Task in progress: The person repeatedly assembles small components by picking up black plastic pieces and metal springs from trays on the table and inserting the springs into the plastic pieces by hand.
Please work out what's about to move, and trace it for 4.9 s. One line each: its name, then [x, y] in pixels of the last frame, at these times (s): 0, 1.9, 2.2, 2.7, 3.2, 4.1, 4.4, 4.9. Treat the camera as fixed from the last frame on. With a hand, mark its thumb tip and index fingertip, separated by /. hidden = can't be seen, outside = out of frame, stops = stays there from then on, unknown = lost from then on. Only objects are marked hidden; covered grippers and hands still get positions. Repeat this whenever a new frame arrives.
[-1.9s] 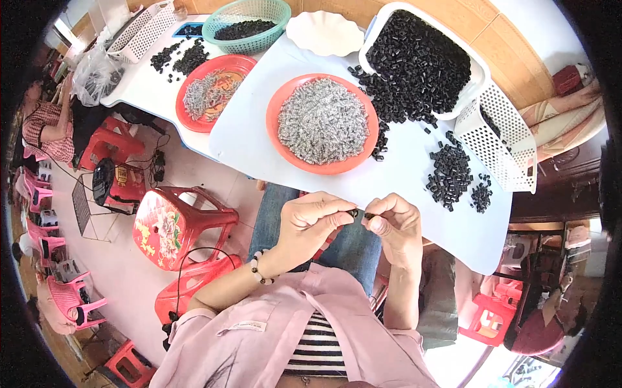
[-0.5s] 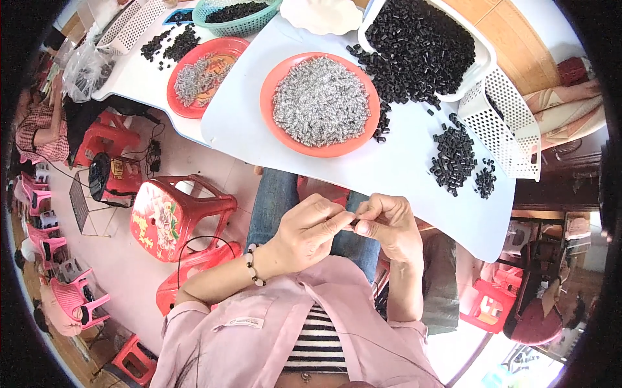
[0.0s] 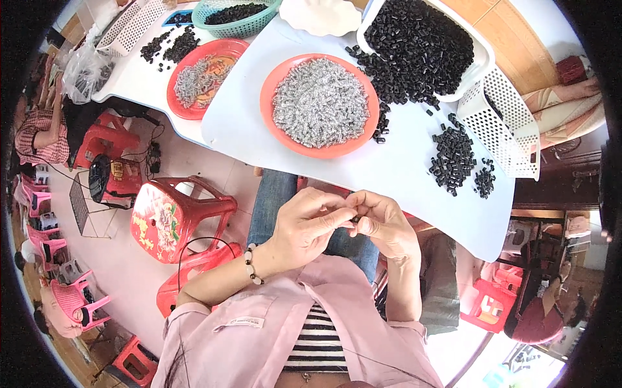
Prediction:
black plastic piece: [352, 221] [356, 217] [360, 215] [368, 211] [366, 210] hidden hidden hidden
black plastic piece: [357, 219] [361, 218] [365, 216] [372, 212] [370, 210] hidden hidden hidden
left hand: [337, 222]/[355, 211] [344, 221]/[358, 203] [347, 221]/[362, 202] [356, 216]/[366, 203] [357, 217]/[368, 200] [351, 199]/[356, 191] [353, 200]/[358, 196] [354, 209]/[357, 202]
right hand: [364, 224]/[345, 204] [383, 214]/[348, 207] [381, 218]/[353, 206] [380, 211]/[357, 203] [392, 208]/[361, 202] [501, 110]/[505, 106] [433, 115]/[434, 110] [405, 112]/[407, 103]

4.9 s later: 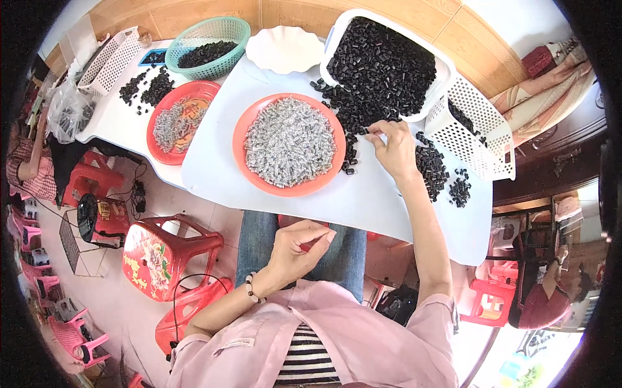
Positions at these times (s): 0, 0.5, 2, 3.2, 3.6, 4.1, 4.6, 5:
black plastic piece: [365, 131] [365, 131] hidden hidden hidden hidden [307, 173] [321, 201]
small metal spring: hidden hidden hidden [311, 152] [310, 151] [306, 148] [317, 163] [324, 199]
left hand: [330, 239]/[333, 232] [331, 233]/[335, 224] [274, 215]/[278, 200] [304, 169]/[303, 155] [301, 156]/[307, 154] [296, 146]/[304, 147] [295, 166]/[310, 163] [309, 196]/[326, 196]
right hand: [372, 138]/[373, 128] [372, 136]/[374, 131] [315, 171]/[309, 159] [315, 149]/[311, 141] [314, 145]/[312, 140] [311, 146]/[309, 147] [321, 164]/[322, 159] [330, 205]/[329, 198]

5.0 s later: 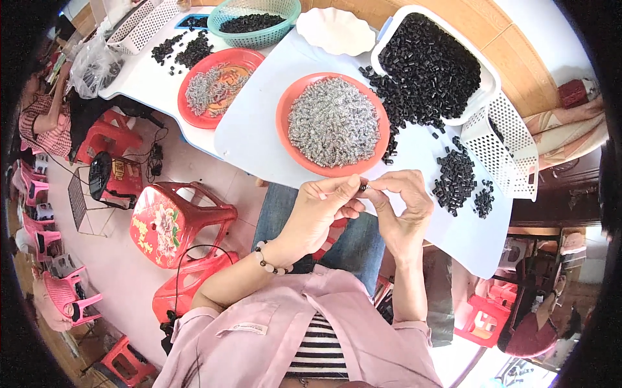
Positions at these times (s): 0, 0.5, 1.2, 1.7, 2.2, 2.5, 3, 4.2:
black plastic piece: [363, 186] [370, 202] [366, 227] [359, 217] [358, 215] [361, 216] [362, 218] [366, 222]
small metal spring: [366, 185] [374, 201] hidden hidden hidden hidden hidden hidden
black plastic piece: hidden hidden hidden hidden hidden [404, 179] [398, 165] [393, 214]
left hand: [353, 179]/[367, 182] [358, 196]/[369, 194] [365, 233]/[373, 222] [358, 223]/[362, 216] [356, 219]/[361, 212] [359, 220]/[364, 214] [360, 222]/[365, 217] [366, 231]/[371, 215]
right hand: [370, 193]/[372, 185] [375, 209]/[379, 193] [373, 228]/[370, 217] [420, 136]/[416, 119] [412, 153]/[410, 128] [418, 160]/[422, 139] [398, 168]/[405, 167] [399, 211]/[389, 207]

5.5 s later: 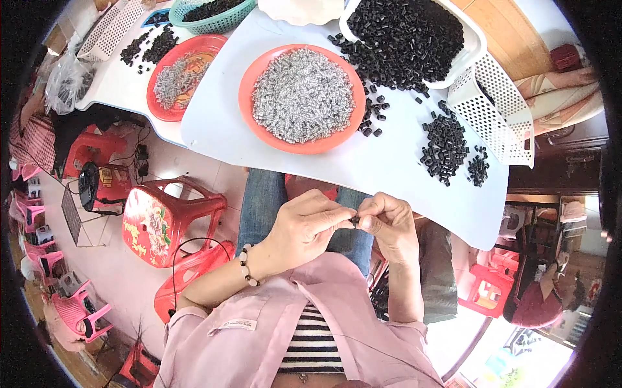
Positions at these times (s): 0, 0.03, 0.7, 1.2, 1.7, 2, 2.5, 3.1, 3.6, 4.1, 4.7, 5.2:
black plastic piece: [353, 220] [353, 220] [350, 221] [345, 216] [349, 225] [354, 216] [356, 217] [352, 205] [342, 197] [355, 212] [349, 215] [348, 218]
black plastic piece: [357, 220] [357, 220] [354, 220] [351, 216] [353, 224] [359, 215] [362, 217] [365, 203] [360, 205] [368, 211] [357, 216] [360, 220]
left hand: [338, 224]/[352, 211] [336, 224]/[353, 212] [335, 224]/[351, 211] [331, 222]/[346, 203] [336, 227]/[349, 217] [338, 222]/[358, 207] [351, 225]/[352, 212] [351, 211]/[352, 199] [342, 204]/[343, 191] [350, 218]/[354, 204] [343, 222]/[349, 205] [343, 225]/[349, 211]
right hand: [359, 220]/[364, 221] [359, 221]/[364, 222] [353, 220]/[360, 223] [351, 217]/[357, 219] [350, 224]/[359, 226] [364, 212]/[360, 210] [369, 215]/[366, 210] [368, 208]/[372, 199] [366, 211]/[364, 199] [373, 216]/[371, 206] [359, 224]/[361, 218] [365, 225]/[367, 223]

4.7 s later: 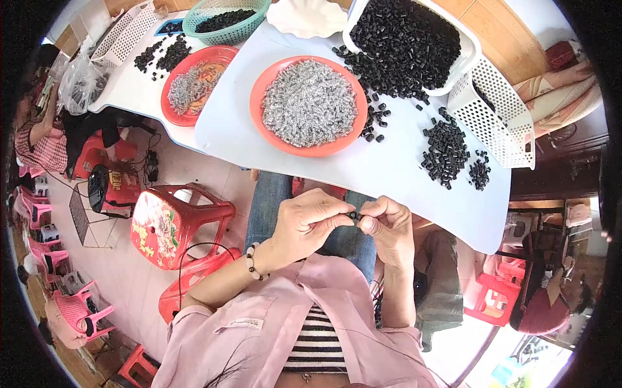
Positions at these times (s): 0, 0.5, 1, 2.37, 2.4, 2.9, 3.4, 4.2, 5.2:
black plastic piece: [352, 214] [351, 217] [351, 221] [351, 227] [351, 227] [351, 223] [353, 216] [383, 191] hidden
black plastic piece: [360, 216] [362, 220] [356, 222] [359, 227] [358, 228] [355, 223] [357, 213] [388, 187] hidden
left hand: [347, 221]/[352, 205] [346, 224]/[352, 211] [340, 222]/[352, 211] [343, 236]/[355, 215] [343, 236]/[354, 214] [342, 235]/[350, 217] [347, 226]/[354, 207] [359, 219]/[366, 189] [345, 208]/[349, 198]
right hand: [361, 223]/[364, 218] [366, 223]/[369, 222] [355, 226]/[362, 225] [374, 227]/[344, 217] [373, 228]/[344, 217] [370, 219]/[338, 218] [376, 210]/[361, 211] [390, 187]/[388, 190] [392, 132]/[391, 124]

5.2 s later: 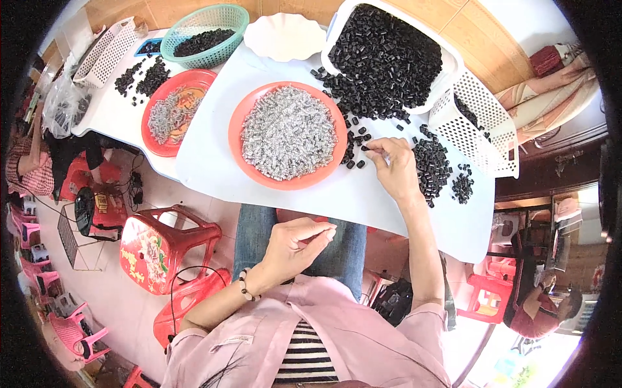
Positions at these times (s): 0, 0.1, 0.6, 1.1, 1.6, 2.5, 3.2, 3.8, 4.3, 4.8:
black plastic piece: [364, 147] [366, 149] [349, 207] [329, 211] [310, 215] [284, 193] [301, 212] [321, 218] [322, 221] [334, 223]
small metal spring: hidden hidden hidden hidden hidden [319, 147] [311, 211] hidden hidden hidden
black plastic piece: hidden hidden hidden hidden hidden hidden [353, 139] [361, 142] [363, 144] [365, 204]
left hand: [329, 236]/[332, 226] [329, 234]/[333, 223] [345, 221]/[346, 203] [313, 209]/[322, 203] [313, 220]/[321, 210] [288, 197]/[303, 183] [304, 214]/[317, 202] [322, 224]/[330, 211] [322, 228]/[329, 213] [336, 229]/[341, 215]
right hand: [373, 154]/[372, 146] [373, 156]/[372, 149] [350, 215]/[353, 208] [350, 200]/[350, 190] [317, 160]/[313, 148] [320, 151]/[320, 148] [318, 219]/[314, 207] [367, 147]/[371, 145] [365, 150]/[369, 146] [371, 204]/[369, 199]

